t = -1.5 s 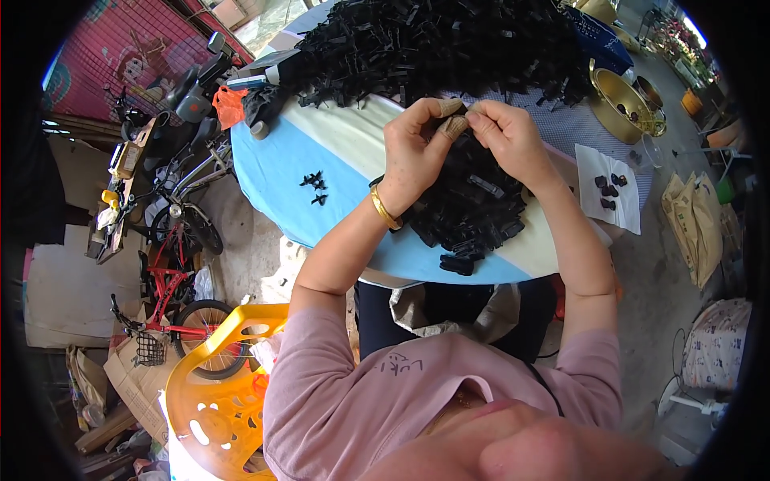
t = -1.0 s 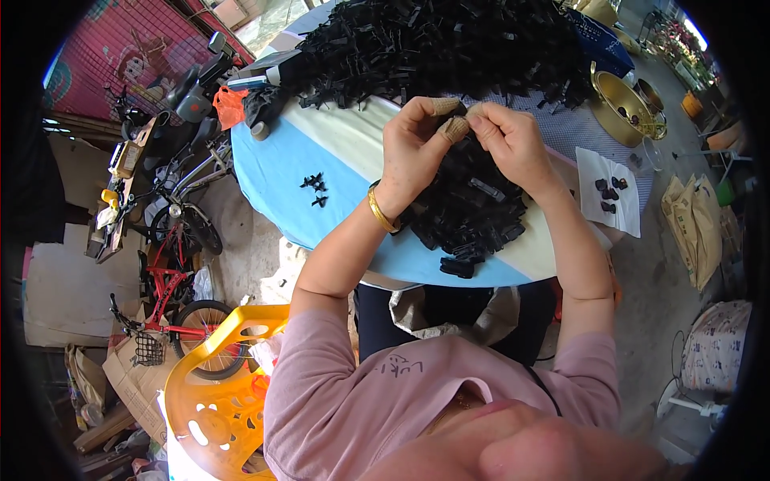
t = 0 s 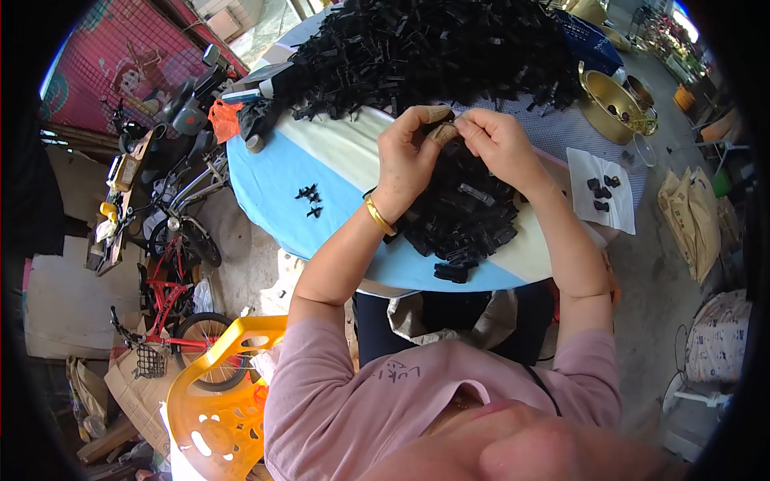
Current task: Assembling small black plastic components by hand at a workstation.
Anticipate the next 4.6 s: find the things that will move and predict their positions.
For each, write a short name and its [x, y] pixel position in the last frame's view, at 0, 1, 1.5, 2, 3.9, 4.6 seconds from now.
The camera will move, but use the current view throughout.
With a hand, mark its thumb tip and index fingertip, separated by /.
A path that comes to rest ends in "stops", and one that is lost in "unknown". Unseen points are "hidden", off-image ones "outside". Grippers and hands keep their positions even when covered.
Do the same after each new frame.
black plastic clip: [449, 119] [441, 111] [440, 113] [440, 115] [434, 122] [433, 133]
left hand: [449, 131]/[442, 113] [450, 136]/[434, 91] [453, 138]/[444, 90] [444, 129]/[434, 102] [447, 142]/[443, 102] [446, 141]/[438, 121]
right hand: [461, 122]/[462, 130] [453, 123]/[451, 116] [458, 119]/[458, 121] [453, 121]/[449, 130] [452, 131]/[450, 132] [446, 128]/[446, 134]

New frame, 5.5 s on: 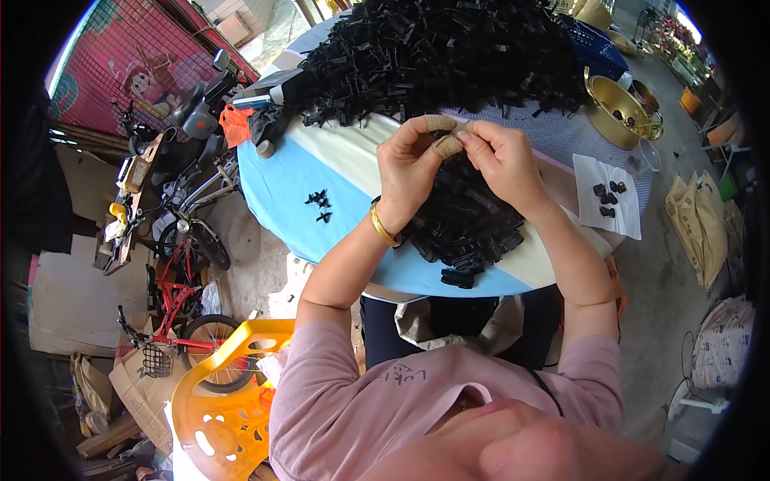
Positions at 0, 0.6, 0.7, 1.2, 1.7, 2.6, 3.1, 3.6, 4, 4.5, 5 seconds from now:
small metal snips with reddish handles: hidden [468, 124] [470, 129] [472, 136] [458, 139] [532, 114] [542, 112] [488, 109] [473, 127] stops
black plastic clip: hidden hidden hidden hidden hidden hidden hidden hidden [446, 121] [453, 122] [425, 115]
left hand: [457, 142]/[451, 119] [438, 130]/[443, 112] [438, 129]/[441, 114] [440, 134]/[447, 118] [440, 133]/[440, 117] [450, 128]/[462, 124] [457, 139]/[459, 127] [476, 163]/[455, 90] [461, 144]/[451, 104] [454, 140]/[449, 117] [426, 112]/[428, 93]
right hand: [465, 134]/[460, 139] [463, 130]/[460, 126] [462, 137]/[459, 127] [461, 146]/[461, 135] [464, 140]/[464, 133] [530, 118]/[540, 117] [539, 119]/[551, 113] [475, 116]/[474, 113] [474, 121]/[468, 118] [466, 132]/[462, 134] [469, 131]/[471, 124]

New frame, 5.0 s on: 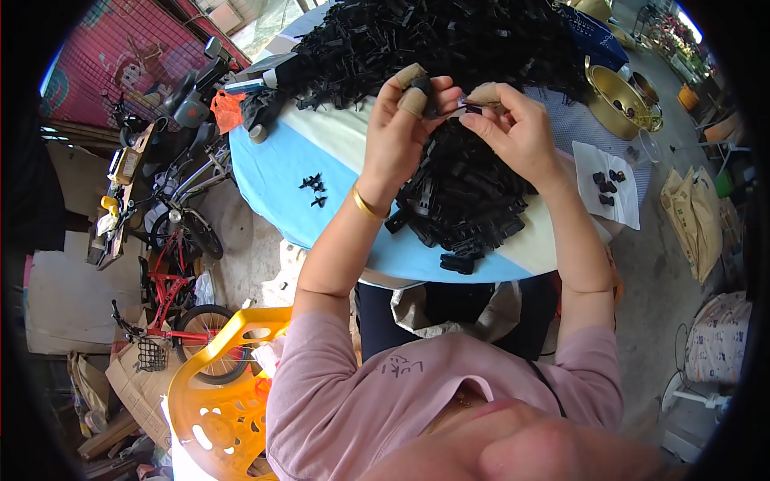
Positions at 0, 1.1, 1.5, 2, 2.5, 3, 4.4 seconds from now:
small metal snips with reddish handles: [479, 107] [480, 119] [480, 124] [465, 144] [472, 123] [469, 131] [490, 119]
black plastic clip: [426, 96] [448, 112] [431, 102] hidden hidden hidden hidden
black plastic clip: hidden hidden hidden hidden [446, 115] [445, 112] [463, 114]
left hand: [427, 93]/[430, 74] [459, 128]/[453, 101] [440, 113]/[436, 92] [443, 150]/[437, 137] [442, 128]/[444, 108] [429, 125]/[444, 75] [472, 142]/[448, 87]
right hand: [471, 113]/[474, 107] [469, 120]/[461, 125] [467, 135]/[468, 129] [453, 156]/[457, 146] [460, 132]/[462, 125] [457, 144]/[453, 134] [468, 129]/[473, 113]

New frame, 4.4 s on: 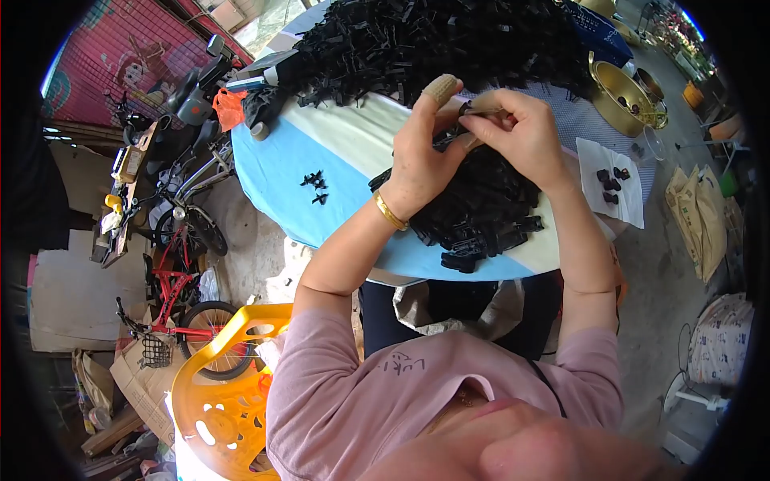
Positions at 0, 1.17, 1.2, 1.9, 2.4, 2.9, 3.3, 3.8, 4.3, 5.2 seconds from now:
small metal snips with reddish handles: [491, 115] hidden hidden [464, 105] [476, 117] [477, 120] [592, 134] [559, 192] [609, 144] [552, 159]
black plastic clip: [463, 111] [459, 109] [459, 108] [445, 108] hidden hidden hidden hidden hidden hidden
left hand: [473, 138]/[448, 83] [462, 124]/[455, 99] [462, 124]/[456, 99] [467, 127]/[445, 94] [441, 126]/[415, 75] [451, 124]/[427, 80] [442, 107]/[438, 107] [426, 84]/[441, 75] [407, 80]/[433, 81] [408, 85]/[418, 98]
right hand: [468, 125]/[474, 110] [477, 113]/[474, 117] [476, 113]/[473, 117] [473, 108]/[471, 114] [460, 131]/[458, 118] [463, 129]/[459, 120] [574, 138]/[579, 127] [558, 197]/[565, 193] [603, 146]/[609, 145] [624, 87]/[620, 80]

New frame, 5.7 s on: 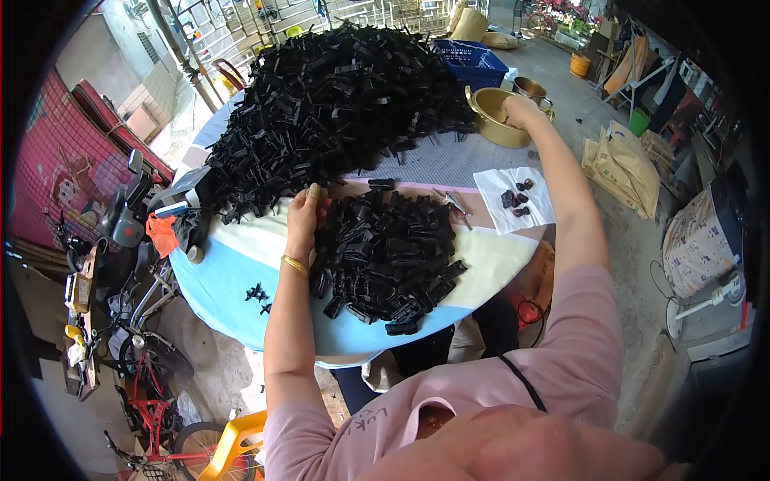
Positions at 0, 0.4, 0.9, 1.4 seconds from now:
dark purple grape: hidden hidden [457, 280] [459, 431]
right hand: [510, 121]/[507, 118] [491, 99]/[498, 106] [481, 289]/[443, 261] [496, 428]/[469, 423]

